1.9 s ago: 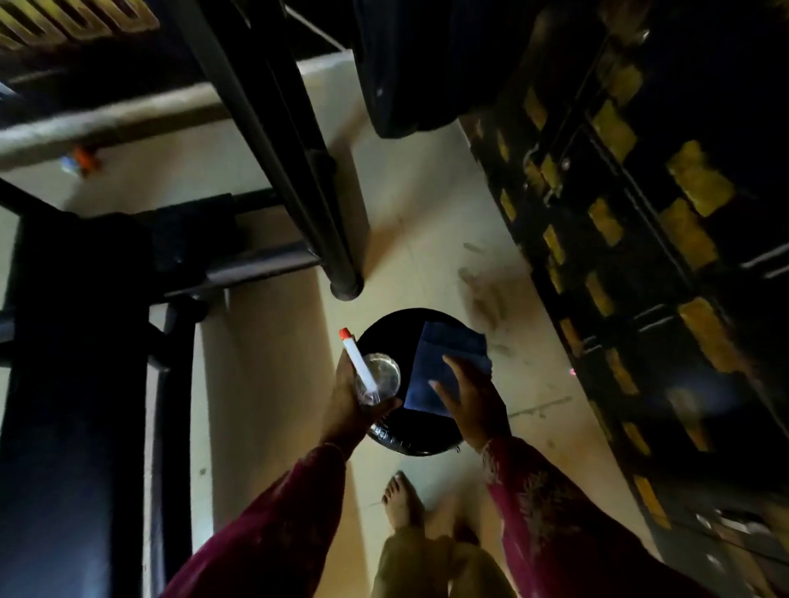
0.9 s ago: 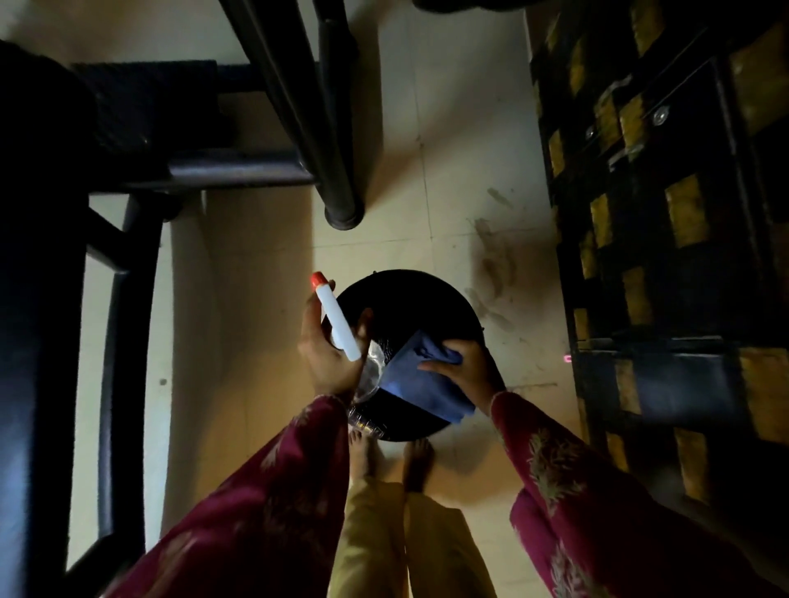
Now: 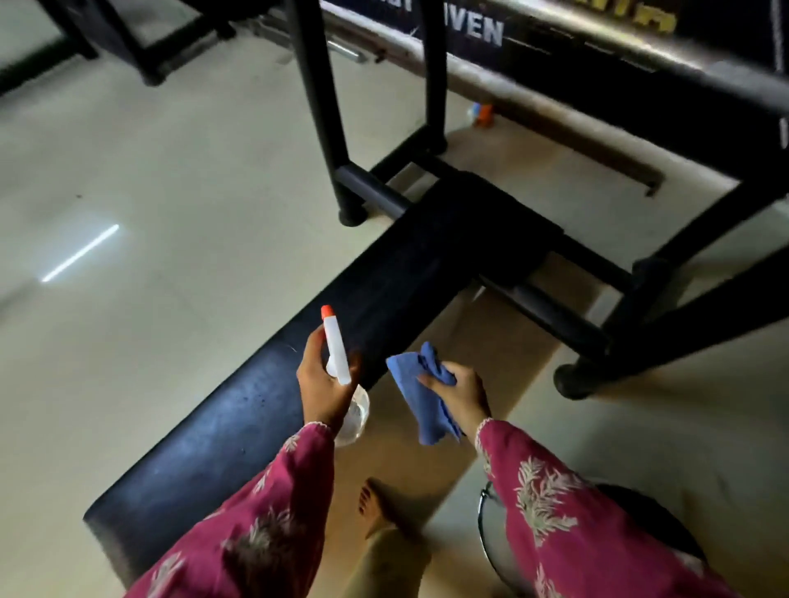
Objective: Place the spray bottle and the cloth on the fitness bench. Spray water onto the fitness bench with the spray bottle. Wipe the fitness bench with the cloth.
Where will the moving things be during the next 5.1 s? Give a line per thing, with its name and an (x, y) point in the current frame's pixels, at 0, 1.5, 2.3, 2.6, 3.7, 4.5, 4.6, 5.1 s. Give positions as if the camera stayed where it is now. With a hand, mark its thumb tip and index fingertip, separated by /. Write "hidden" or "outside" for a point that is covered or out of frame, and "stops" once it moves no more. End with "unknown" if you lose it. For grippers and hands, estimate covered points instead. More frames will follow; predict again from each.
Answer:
clear spray bottle with white and red trigger: (344, 390) (308, 363) (217, 586) (225, 589) (335, 419) (325, 322) (325, 318) (322, 325)
blue cleaning cloth: (423, 391) (388, 311) (391, 306) (392, 304) (392, 304) (384, 317) stops
left hand: (358, 351)/(342, 324) (292, 317)/(275, 316) (160, 542)/(166, 545) (169, 537)/(178, 541) (312, 368)/(309, 367) (319, 283)/(302, 283) (320, 278)/(298, 280) (336, 325)/(294, 337)
right hand: (417, 373)/(441, 388) (356, 302)/(363, 282) (266, 465)/(244, 418) (265, 465)/(246, 418) (363, 329)/(366, 293) (380, 288)/(384, 282) (387, 290)/(390, 286) (384, 294)/(386, 290)

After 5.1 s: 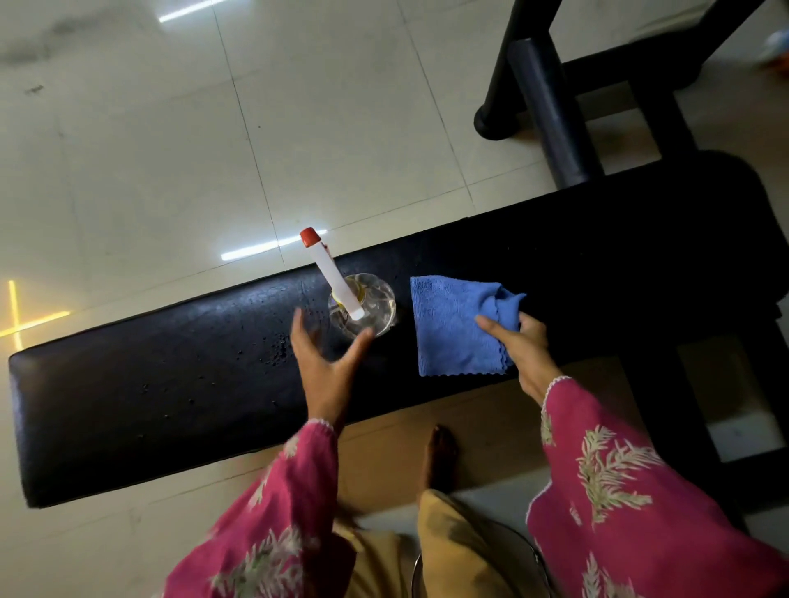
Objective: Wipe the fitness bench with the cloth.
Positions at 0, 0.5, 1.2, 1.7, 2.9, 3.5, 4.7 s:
blue cleaning cloth: (462, 324) (453, 361) (164, 419) (128, 427) (107, 381) (102, 390) (122, 440)
left hand: (377, 333)/(312, 306) (413, 352)/(437, 370) (102, 448)/(100, 426) (5, 465)/(15, 449) (59, 343)/(12, 349) (68, 369)/(18, 355) (95, 442)/(67, 415)
right hand: (477, 316)/(484, 311) (447, 368)/(440, 347) (225, 399)/(250, 350) (85, 407)/(95, 367) (118, 349)/(136, 318) (127, 351)/(135, 318) (154, 367)/(168, 327)

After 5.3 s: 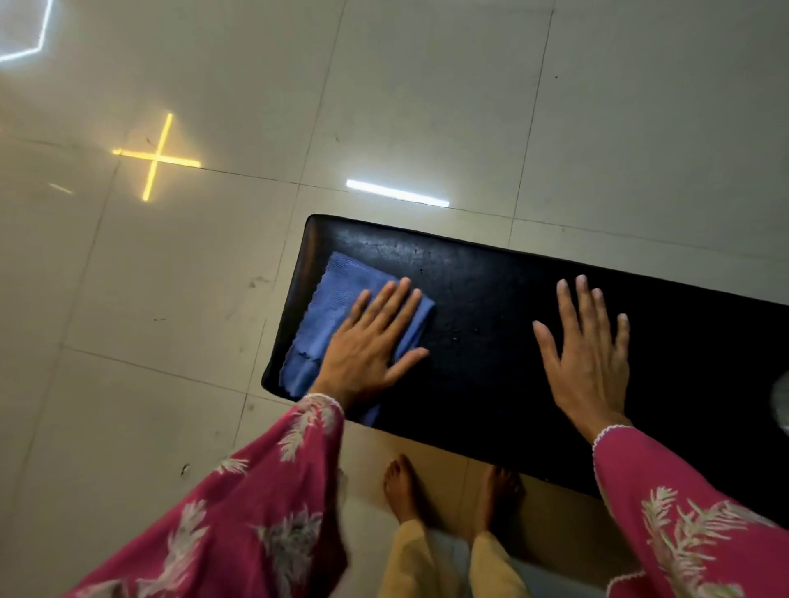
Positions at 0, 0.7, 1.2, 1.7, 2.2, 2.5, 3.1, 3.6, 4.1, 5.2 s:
blue cleaning cloth: (354, 333) (343, 294) (380, 280) (408, 303) (379, 333) (407, 365) (432, 348) (464, 305) (456, 287) (441, 348)
left hand: (426, 340)/(412, 287) (406, 245)/(353, 220) (465, 257)/(420, 217) (484, 318)/(462, 267) (439, 329)/(408, 287) (479, 392)/(461, 337) (515, 327)/(465, 288) (548, 318)/(519, 266) (529, 285)/(511, 240) (502, 364)/(487, 315)
right hand: (539, 322)/(566, 284) (540, 320)/(565, 284) (541, 319)/(566, 283) (541, 320)/(565, 285) (540, 350)/(564, 309) (548, 353)/(572, 312) (583, 362)/(606, 324) (584, 364)/(607, 326) (581, 363)/(606, 324) (588, 365)/(609, 325)

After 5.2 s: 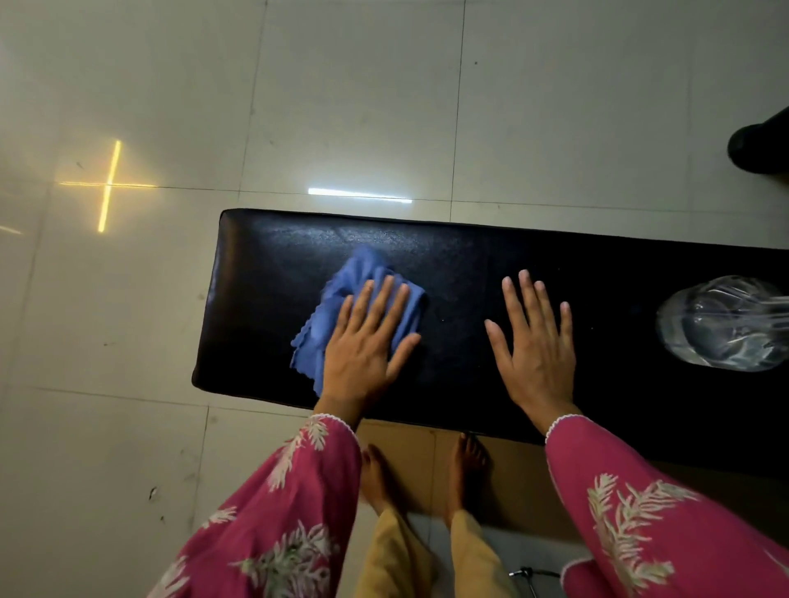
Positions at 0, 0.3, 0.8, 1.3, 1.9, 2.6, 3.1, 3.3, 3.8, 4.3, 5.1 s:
blue cleaning cloth: (357, 321) (384, 344) (409, 326) (416, 279) (438, 285) (430, 313) (452, 297) (457, 312) (539, 301) (540, 298) (566, 306)
left hand: (416, 328)/(399, 285) (458, 360)/(435, 311) (472, 329)/(450, 279) (488, 260)/(453, 218) (504, 298)/(484, 253) (357, 298)/(340, 266) (354, 302)/(341, 269) (370, 308)/(362, 275) (434, 300)/(427, 267) (441, 295)/(432, 262) (475, 297)/(467, 262)
right hand: (492, 317)/(512, 279) (525, 333)/(548, 292) (551, 335)/(576, 297) (550, 336)/(576, 298) (551, 334)/(576, 296) (430, 297)/(451, 263) (411, 290)/(445, 248) (416, 313)/(444, 270) (497, 294)/(531, 262) (489, 300)/(516, 261) (526, 302)/(555, 260)

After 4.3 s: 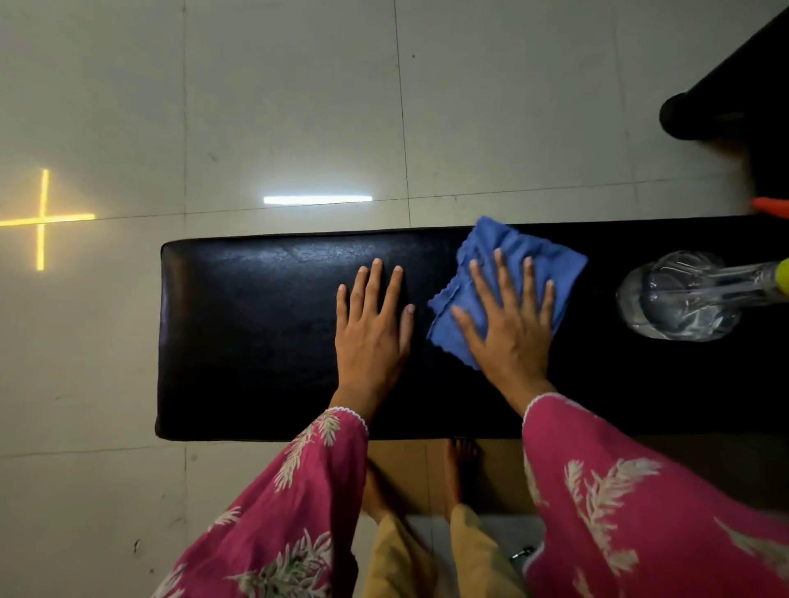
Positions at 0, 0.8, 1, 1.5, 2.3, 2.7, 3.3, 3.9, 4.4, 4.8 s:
blue cleaning cloth: (505, 293) (530, 299) (530, 302) (532, 292) (549, 305) (550, 345) (557, 342) (555, 290) (536, 297) (551, 279)
left hand: (408, 303)/(394, 270) (442, 301)/(430, 266) (442, 301)/(429, 266) (442, 301)/(429, 266) (444, 323)/(430, 286) (456, 343)/(442, 305) (460, 343)/(446, 303) (461, 311)/(437, 270) stops
right hand: (456, 302)/(477, 259) (492, 300)/(514, 254) (484, 281)/(514, 239) (482, 286)/(500, 239) (516, 301)/(540, 261) (520, 350)/(545, 313) (530, 340)/(558, 311) (531, 281)/(548, 248) (492, 301)/(502, 260) (514, 280)/(530, 236)

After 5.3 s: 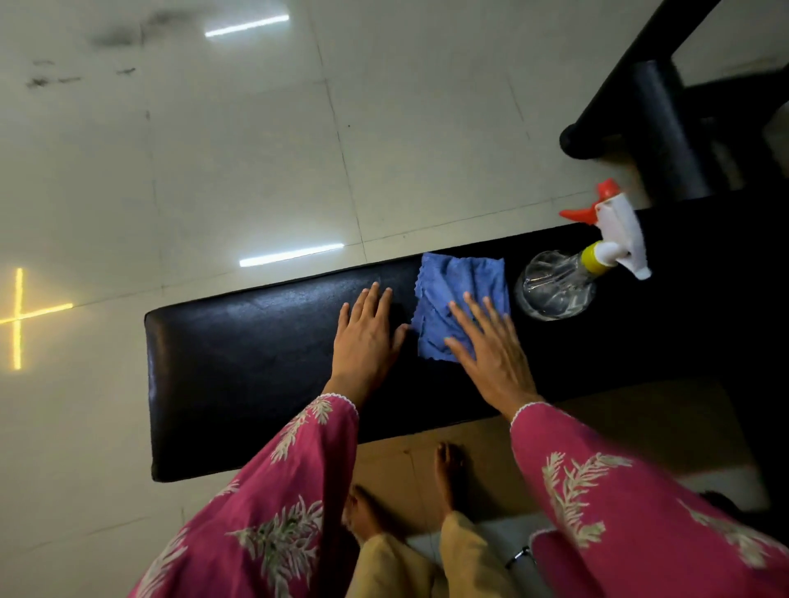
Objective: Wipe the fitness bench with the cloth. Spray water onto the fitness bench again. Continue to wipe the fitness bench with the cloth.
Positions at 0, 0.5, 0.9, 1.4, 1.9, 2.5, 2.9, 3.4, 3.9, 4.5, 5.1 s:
clear spray bottle with white and red trigger: (576, 273) (576, 273) (578, 260) (608, 364) (633, 413) (773, 394) outside (762, 347) (343, 347) (191, 370) (197, 368)
left hand: (404, 320)/(384, 281) (628, 292)/(560, 197) (631, 206)/(575, 181) (635, 285)/(625, 270) (651, 328)/(653, 326) outside outside outside/(786, 263) (336, 303)/(263, 299) (180, 332)/(110, 347) (224, 339)/(122, 380)
right hand: (446, 331)/(452, 301) (617, 327)/(641, 295) (641, 339)/(681, 278) (648, 338)/(683, 282) (712, 345)/(743, 295) outside outside outside (465, 361)/(456, 309) (351, 413)/(358, 348) (379, 398)/(383, 336)

